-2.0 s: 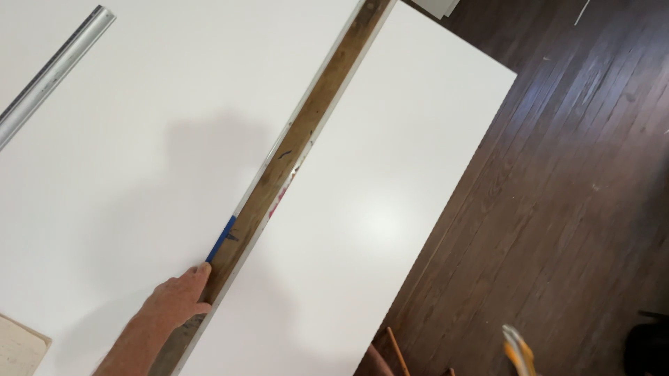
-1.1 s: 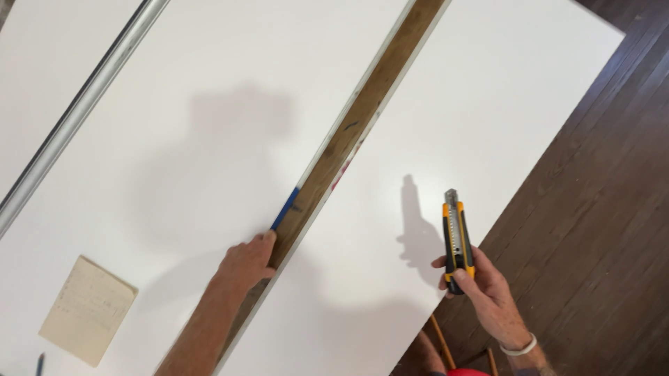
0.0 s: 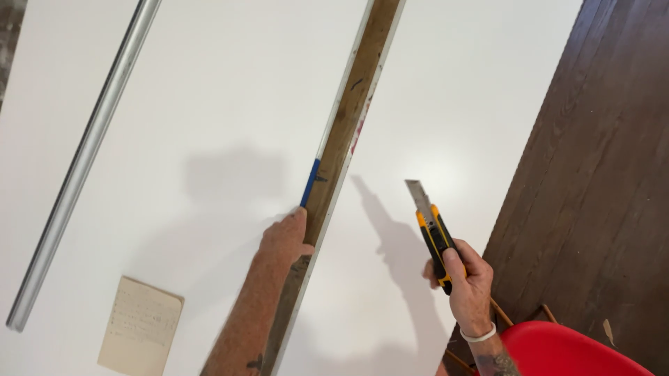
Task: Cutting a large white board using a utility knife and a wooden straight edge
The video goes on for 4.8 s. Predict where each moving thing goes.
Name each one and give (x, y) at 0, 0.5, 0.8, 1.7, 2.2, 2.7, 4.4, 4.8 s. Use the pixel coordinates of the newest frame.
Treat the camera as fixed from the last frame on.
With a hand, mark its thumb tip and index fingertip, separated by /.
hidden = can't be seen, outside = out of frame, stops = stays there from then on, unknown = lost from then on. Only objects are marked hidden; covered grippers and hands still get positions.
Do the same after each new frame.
yellow and black utility knife: (436, 238) (434, 204) (430, 210) (407, 223) (403, 223) (412, 245) outside outside
right hand: (448, 251)/(433, 249) (440, 216)/(430, 208) (433, 220)/(430, 229) (401, 228)/(400, 228) (403, 227)/(394, 226) (415, 246)/(405, 237) outside outside

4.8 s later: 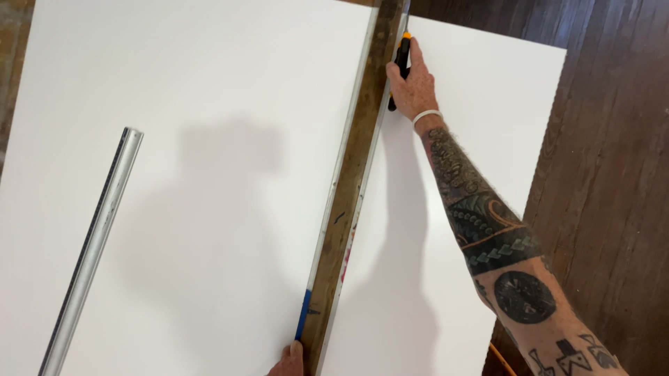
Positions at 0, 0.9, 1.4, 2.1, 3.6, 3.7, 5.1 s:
yellow and black utility knife: (401, 60) (332, 312) (330, 318) (316, 320) (374, 148) (373, 143) (383, 99)
left hand: (298, 360)/(298, 345) (307, 366)/(302, 343) outside/(297, 345) outside/(290, 343) outside/(305, 354) outside/(308, 357) outside
right hand: (392, 64)/(412, 38) (312, 334)/(336, 309) (314, 343)/(333, 317) (294, 344)/(321, 314) (366, 165)/(382, 136) (368, 156)/(385, 130) (378, 121)/(394, 90)

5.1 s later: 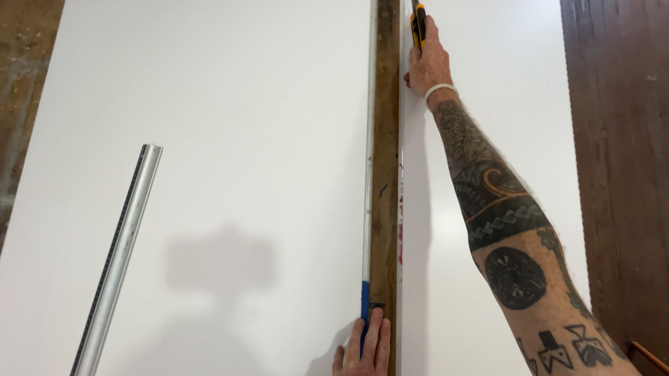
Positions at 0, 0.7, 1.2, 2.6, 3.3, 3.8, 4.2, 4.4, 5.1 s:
yellow and black utility knife: (419, 25) (420, 30) (418, 32) (419, 34) (419, 43) (417, 48) (419, 56) (419, 56) (418, 72)
left hand: (377, 344)/(386, 315) (398, 347)/(398, 320) (392, 347)/(392, 320) (380, 338)/(385, 300) (376, 333)/(384, 287) (369, 346)/(382, 278) (372, 343)/(383, 269) (371, 339)/(382, 267) (364, 321)/(382, 253)
right hand: (416, 48)/(429, 15) (420, 56)/(431, 21) (417, 60)/(428, 24) (417, 64)/(427, 26) (417, 73)/(424, 37) (414, 81)/(423, 44) (415, 86)/(425, 49) (415, 88)/(424, 51) (413, 103)/(424, 67)

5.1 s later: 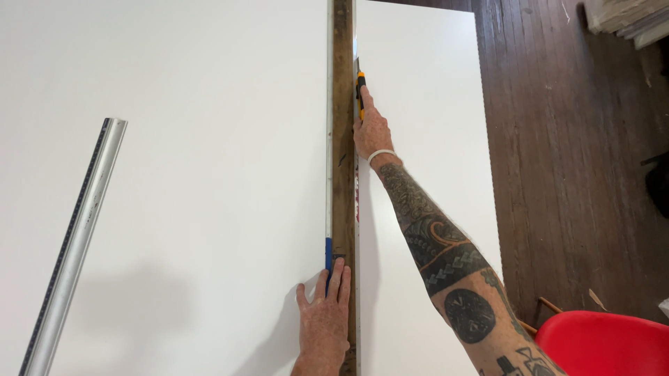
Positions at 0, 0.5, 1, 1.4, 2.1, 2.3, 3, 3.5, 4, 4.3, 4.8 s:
yellow and black utility knife: (361, 92) (363, 96) (359, 108) (360, 115) (362, 126) (363, 130) (364, 146) (365, 158) (366, 172) (365, 180) (365, 190)
left hand: (335, 343)/(346, 270) (335, 339)/(348, 265) (334, 347)/(345, 269) (339, 347)/(345, 269) (344, 352)/(346, 271) stops
right hand: (359, 121)/(366, 86) (362, 126)/(368, 92) (359, 138)/(364, 103) (359, 146)/(365, 111) (359, 157)/(366, 122) (360, 161)/(367, 127) (360, 177)/(367, 143) (361, 190)/(368, 156) (364, 208)/(368, 170) (363, 215)/(368, 178) (364, 226)/(368, 189)

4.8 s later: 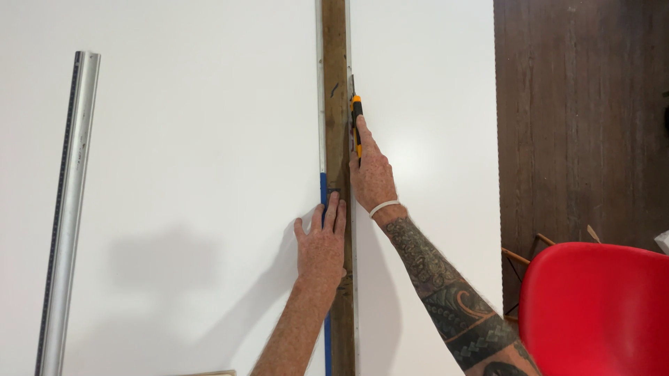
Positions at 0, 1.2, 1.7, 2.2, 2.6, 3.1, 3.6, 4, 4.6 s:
yellow and black utility knife: (356, 118) (359, 137) (357, 133) (354, 129) (351, 126) (354, 124) (355, 129) (354, 135) (354, 151)
left hand: (338, 273)/(342, 207) (339, 277)/(338, 202) (306, 288)/(309, 215) (324, 286)/(325, 209) (339, 278)/(335, 203) stops

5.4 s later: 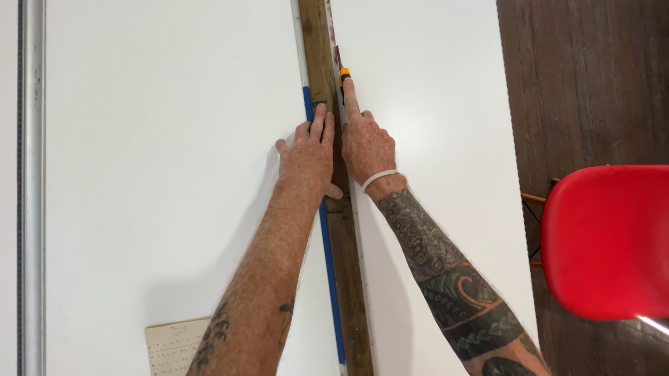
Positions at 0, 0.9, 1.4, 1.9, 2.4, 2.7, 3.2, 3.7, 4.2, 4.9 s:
yellow and black utility knife: (345, 84) (350, 113) (351, 129) (356, 149) (357, 160) (358, 169) (361, 193) (362, 203) (364, 210) (360, 211)
left hand: (333, 198)/(330, 119) (331, 198)/(330, 118) (332, 198)/(330, 119) (335, 198)/(332, 119) (339, 200)/(330, 115) (340, 198)/(329, 114) (340, 199)/(330, 115) (342, 201)/(331, 123) (340, 275)/(341, 191) (351, 273)/(337, 188)
right hand: (348, 130)/(348, 80) (353, 161)/(353, 111) (356, 176)/(356, 127) (359, 194)/(359, 146) (361, 206)/(360, 161) (364, 217)/(362, 171) (366, 242)/(365, 196) (364, 248)/(366, 204) (365, 255)/(367, 208) (362, 250)/(366, 211)

